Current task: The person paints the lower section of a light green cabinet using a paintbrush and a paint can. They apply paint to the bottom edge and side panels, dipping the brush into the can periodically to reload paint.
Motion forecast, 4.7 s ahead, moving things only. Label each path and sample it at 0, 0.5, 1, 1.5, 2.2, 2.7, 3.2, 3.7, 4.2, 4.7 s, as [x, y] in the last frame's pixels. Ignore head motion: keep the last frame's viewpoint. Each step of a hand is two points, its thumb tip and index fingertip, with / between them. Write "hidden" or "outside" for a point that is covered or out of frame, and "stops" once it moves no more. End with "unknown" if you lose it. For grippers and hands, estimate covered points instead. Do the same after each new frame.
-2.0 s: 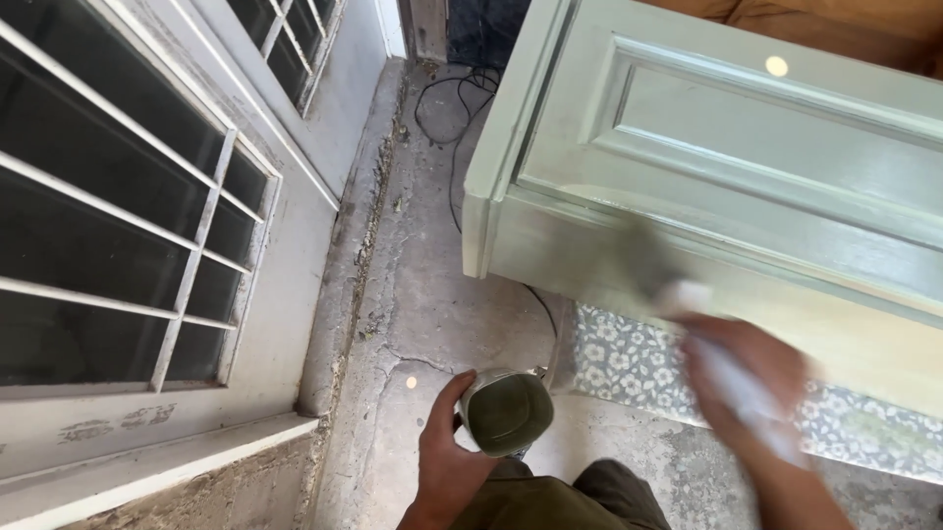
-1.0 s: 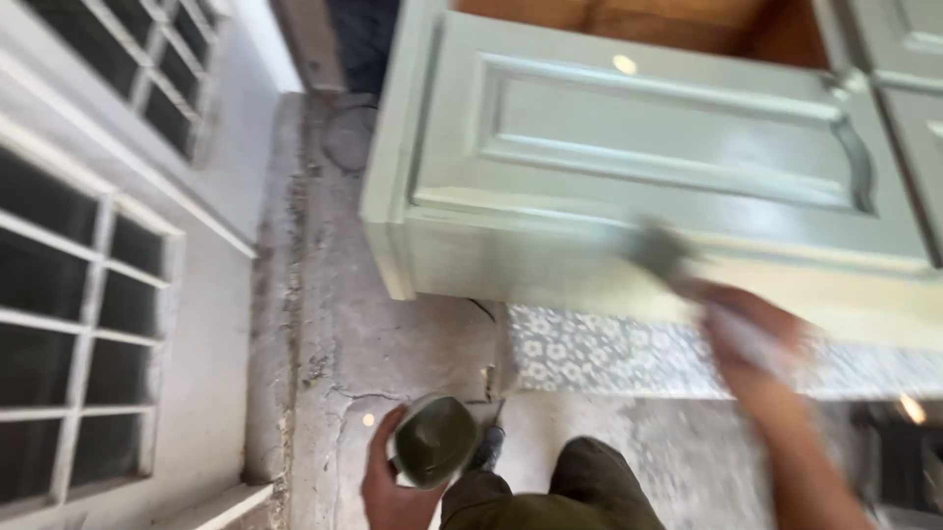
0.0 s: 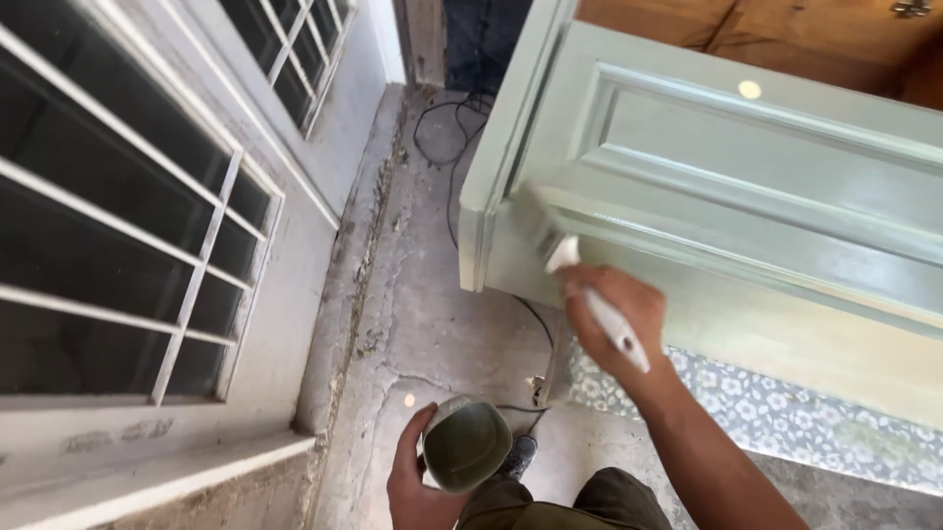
white-handled paintbrush: [572, 271] [550, 279] outside outside outside outside [881, 390] outside [793, 353] [567, 295]
green paint can: [466, 442] [463, 439] [514, 433] [567, 438] [649, 484] [661, 486] [638, 463] [590, 441] [550, 437] [517, 453]
left hand: [487, 468]/[431, 409] [493, 460]/[437, 403] [533, 458]/[488, 390] [588, 466]/[546, 395] [672, 523]/[634, 440] [674, 525]/[644, 441] [653, 498]/[622, 417] [598, 477]/[572, 395] [573, 470]/[531, 393] [532, 474]/[488, 406]
right hand: [565, 285]/[555, 278] [552, 289]/[541, 284] outside outside outside [940, 422]/[905, 399] [885, 410]/[852, 391] outside [787, 390]/[784, 366] [576, 319]/[563, 302]

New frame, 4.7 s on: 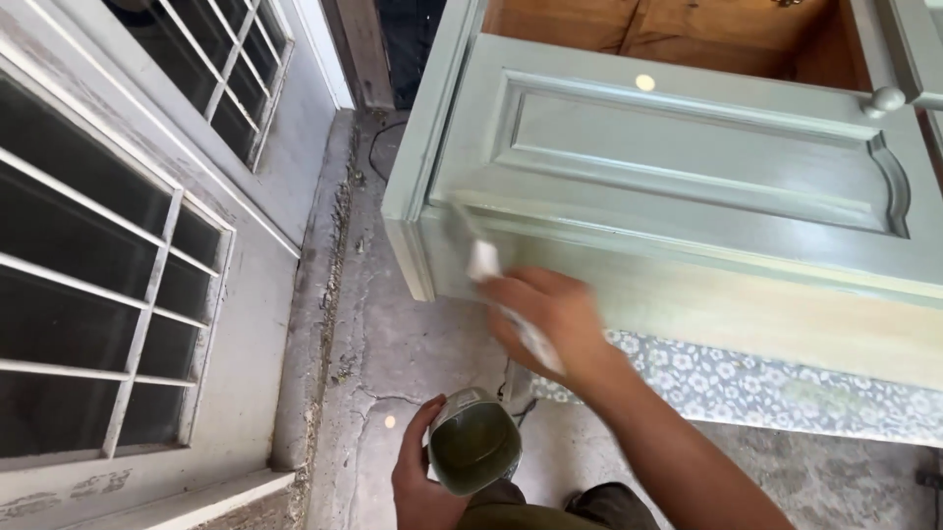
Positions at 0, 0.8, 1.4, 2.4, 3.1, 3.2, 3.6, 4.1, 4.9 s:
white-handled paintbrush: [492, 280] [557, 205] [558, 170] outside outside outside outside outside outside
green paint can: [471, 442] [445, 439] [446, 422] [489, 402] [666, 422] [720, 427] [795, 436] [749, 407] [752, 398]
left hand: [489, 459]/[439, 401] [471, 451]/[412, 402] [461, 438]/[411, 391] [514, 431]/[465, 366] [696, 443]/[651, 377] [734, 455]/[698, 389] [790, 462]/[754, 393] [727, 424]/[705, 361] [731, 408]/[705, 351]
right hand: [504, 301]/[488, 287] [580, 212]/[569, 202] [575, 165]/[574, 168] outside outside outside outside outside outside

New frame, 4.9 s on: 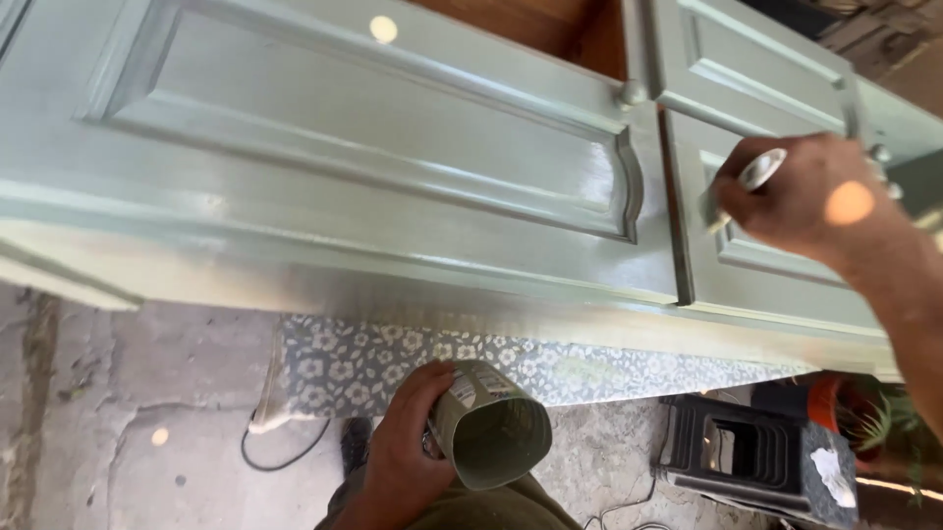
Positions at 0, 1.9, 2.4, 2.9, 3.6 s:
white-handled paintbrush: [737, 194] [739, 236] [574, 423] [641, 420] [688, 401]
green paint can: [491, 427] [536, 389] [540, 403] [556, 392] [546, 380]
left hand: [472, 438]/[449, 378] [503, 421]/[484, 349] [516, 431]/[500, 352] [524, 425]/[506, 348] [517, 413]/[496, 340]
right hand: [720, 186]/[718, 196] [766, 135]/[773, 153] [585, 435]/[560, 424] [624, 434]/[635, 436] [670, 394]/[693, 420]

